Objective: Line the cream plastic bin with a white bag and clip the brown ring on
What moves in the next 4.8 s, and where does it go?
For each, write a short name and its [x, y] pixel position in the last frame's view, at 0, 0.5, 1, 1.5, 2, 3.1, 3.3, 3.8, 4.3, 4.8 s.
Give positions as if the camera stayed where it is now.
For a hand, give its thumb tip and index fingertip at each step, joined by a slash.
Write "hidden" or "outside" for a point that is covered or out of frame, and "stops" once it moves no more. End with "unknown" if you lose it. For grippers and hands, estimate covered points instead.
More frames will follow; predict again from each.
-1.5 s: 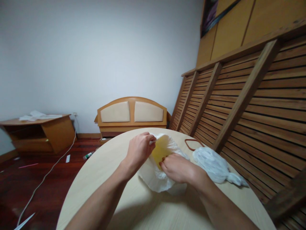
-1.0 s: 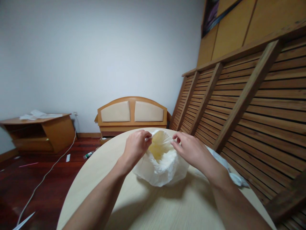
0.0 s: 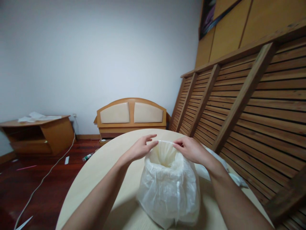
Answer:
white plastic liner bag: [168, 184] [166, 185] [164, 186] [166, 185] [165, 182] [163, 172] [165, 178] stops
cream plastic bin: [165, 170] [165, 170] [164, 170] [165, 167] [165, 166] [162, 162] [163, 166] stops
brown plastic ring: [192, 145] [192, 145] [192, 145] [192, 145] [192, 145] [185, 143] [180, 137] [163, 122] [159, 133] [163, 135]
left hand: [158, 141]/[158, 137] [159, 146]/[157, 131] [160, 176]/[149, 140] [162, 176]/[148, 142] [161, 178]/[147, 145] [151, 169]/[147, 145] [142, 148]/[146, 138] [147, 122]/[149, 124] [148, 132]/[148, 132] [149, 135]/[149, 131]
right hand: [173, 144]/[172, 150] [170, 140]/[169, 138] [170, 172]/[183, 140] [172, 181]/[177, 145] [171, 186]/[165, 156] [184, 147]/[184, 148] [182, 141]/[182, 142] [173, 134]/[171, 133] [170, 136]/[168, 135] [173, 132]/[172, 126]

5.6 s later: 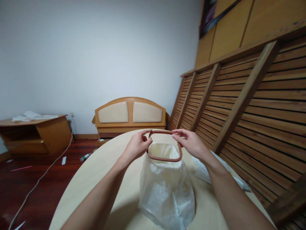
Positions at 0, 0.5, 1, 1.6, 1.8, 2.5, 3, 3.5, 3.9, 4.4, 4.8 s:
brown plastic ring: [164, 146] [165, 150] [165, 153] [165, 154] [165, 154] [165, 154] [165, 154] [166, 154] [165, 154] [166, 152] [169, 155]
left hand: [152, 140]/[154, 132] [152, 146]/[153, 141] [151, 147]/[153, 145] [151, 149]/[152, 145] [151, 148]/[153, 144] [151, 149]/[152, 145] [151, 148]/[152, 145] [151, 148]/[153, 147] [151, 148]/[152, 150] [151, 145]/[152, 146] [156, 141]/[161, 133]
right hand: [171, 136]/[170, 133] [172, 145]/[170, 144] [173, 148]/[170, 148] [173, 149]/[170, 152] [172, 148]/[169, 151] unknown

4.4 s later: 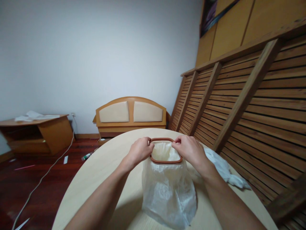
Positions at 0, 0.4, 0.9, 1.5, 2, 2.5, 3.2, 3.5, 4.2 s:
brown plastic ring: [166, 150] [169, 153] [171, 133] [170, 154] [168, 147] [166, 151] [166, 153] [166, 153] [163, 155]
left hand: [152, 143]/[153, 145] [156, 140]/[162, 132] [160, 134]/[156, 128] [161, 135]/[163, 139] [154, 134]/[152, 134] [151, 143]/[152, 145] [152, 144]/[153, 145] [160, 142]/[157, 134] [162, 158]/[164, 141]
right hand: [175, 143]/[175, 145] [173, 136]/[172, 136] [184, 125]/[186, 129] [176, 136]/[174, 132] [175, 136]/[174, 132] [174, 145]/[171, 143] [172, 147]/[171, 147] [165, 147]/[166, 138] [163, 171]/[161, 140]

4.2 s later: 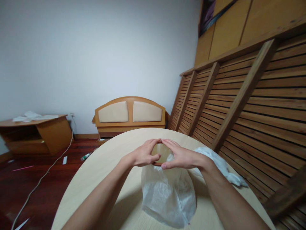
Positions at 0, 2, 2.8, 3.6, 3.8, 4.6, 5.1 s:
white plastic liner bag: [168, 190] [163, 164] [167, 154] [182, 137] [181, 140] [185, 143] [185, 143]
cream plastic bin: [164, 172] [163, 161] [166, 149] [182, 134] [183, 136] [187, 140] [187, 140]
brown plastic ring: [162, 154] [163, 145] [168, 133] [184, 125] [185, 127] [189, 130] [189, 130]
left hand: [161, 157]/[163, 140] [160, 175]/[147, 152] [162, 177]/[153, 157] [163, 178]/[161, 168] [163, 178]/[161, 168] [163, 179]/[161, 170] [162, 181]/[162, 170]

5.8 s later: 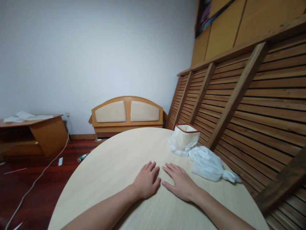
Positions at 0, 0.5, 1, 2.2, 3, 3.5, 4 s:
white plastic liner bag: [183, 142] [180, 142] [150, 158] [146, 155] [156, 162] [155, 159] [136, 168]
cream plastic bin: [185, 139] [182, 139] [152, 154] [144, 150] [151, 159] [151, 162] [151, 162]
brown plastic ring: [187, 128] [186, 129] [157, 145] [181, 163] [183, 174] stops
left hand: [160, 179]/[160, 168] [160, 179]/[155, 160] [156, 167]/[139, 142] [143, 158]/[132, 134] [146, 171]/[138, 141] [125, 142]/[135, 138] unknown
right hand: [163, 180]/[163, 166] [185, 133]/[183, 131] [157, 160]/[158, 161] [171, 173]/[174, 175] [173, 151]/[165, 150] [163, 130]/[159, 129] [136, 158]/[113, 165]

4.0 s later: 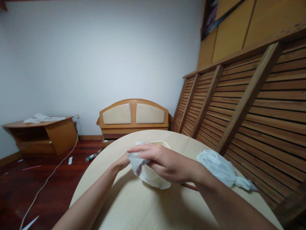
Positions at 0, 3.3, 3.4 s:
white plastic liner bag: [146, 169] [119, 173] [119, 173]

